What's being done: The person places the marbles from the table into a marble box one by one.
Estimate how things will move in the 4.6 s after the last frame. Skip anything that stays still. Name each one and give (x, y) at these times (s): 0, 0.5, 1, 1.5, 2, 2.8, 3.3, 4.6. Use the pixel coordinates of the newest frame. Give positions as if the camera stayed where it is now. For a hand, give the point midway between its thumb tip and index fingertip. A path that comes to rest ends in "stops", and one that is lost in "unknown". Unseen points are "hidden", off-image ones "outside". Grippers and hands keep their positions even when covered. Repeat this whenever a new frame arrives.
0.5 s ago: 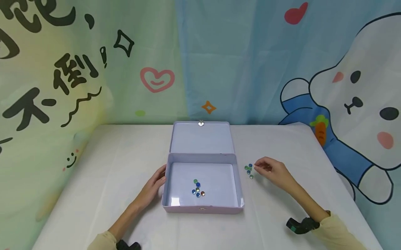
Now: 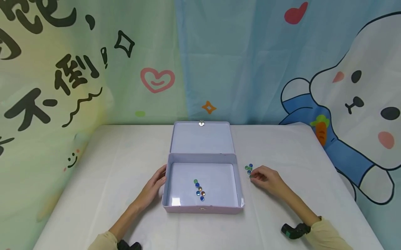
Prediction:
pale green glass marble: (251, 176) (251, 177) (251, 177) (251, 175) (252, 173) (186, 162) (173, 174) (191, 176)
right hand: (255, 176) (255, 177) (255, 177) (255, 176) (256, 173) (195, 162) (181, 172) (211, 159)

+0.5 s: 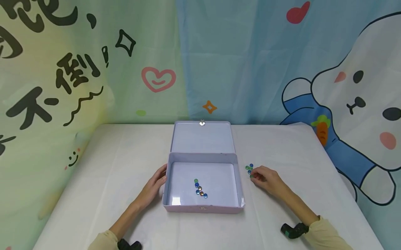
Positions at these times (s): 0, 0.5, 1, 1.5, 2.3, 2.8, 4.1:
pale green glass marble: (251, 176) (251, 176) (252, 175) (253, 173) (187, 162) (174, 173) (192, 176)
right hand: (255, 177) (255, 177) (255, 176) (256, 173) (196, 161) (182, 172) (212, 158)

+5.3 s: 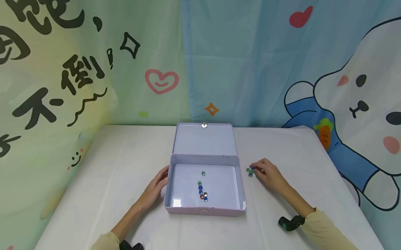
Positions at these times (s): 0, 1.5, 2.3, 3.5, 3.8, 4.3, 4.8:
dark blue glass marble: (253, 168) (241, 148) (184, 167) (202, 201) stops
right hand: (256, 167) (244, 148) (190, 167) (184, 171) (193, 168) (234, 168) (258, 172)

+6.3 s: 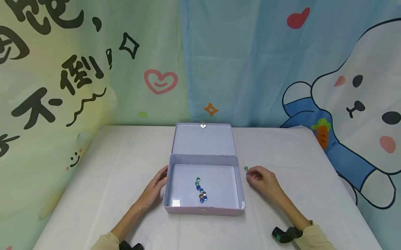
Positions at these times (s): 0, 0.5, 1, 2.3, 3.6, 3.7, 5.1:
light blue glass marble: (247, 174) (246, 167) (217, 156) (177, 178) (196, 188) stops
right hand: (252, 174) (249, 165) (221, 157) (182, 175) (223, 152) (236, 149) (250, 173)

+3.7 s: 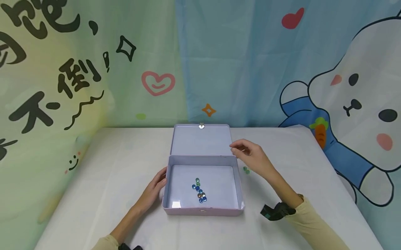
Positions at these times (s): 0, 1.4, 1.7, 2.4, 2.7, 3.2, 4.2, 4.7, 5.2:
green glass marble: (247, 172) (247, 172) (247, 172) (246, 167) (242, 153) (216, 149) (178, 180) (195, 184) (195, 184)
right hand: (235, 149) (249, 173) (249, 174) (250, 166) (245, 152) (220, 149) (183, 177) (183, 176) (203, 168)

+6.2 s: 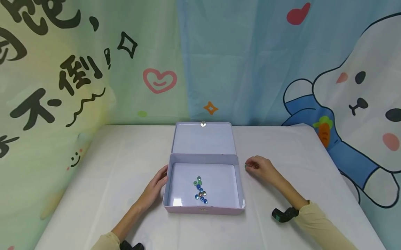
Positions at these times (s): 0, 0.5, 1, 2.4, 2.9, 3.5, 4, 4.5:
green glass marble: (246, 167) (245, 167) (246, 167) (198, 154) (177, 173) (174, 179) stops
right hand: (250, 166) (249, 167) (249, 167) (203, 153) (183, 171) (180, 177) (180, 175) unknown

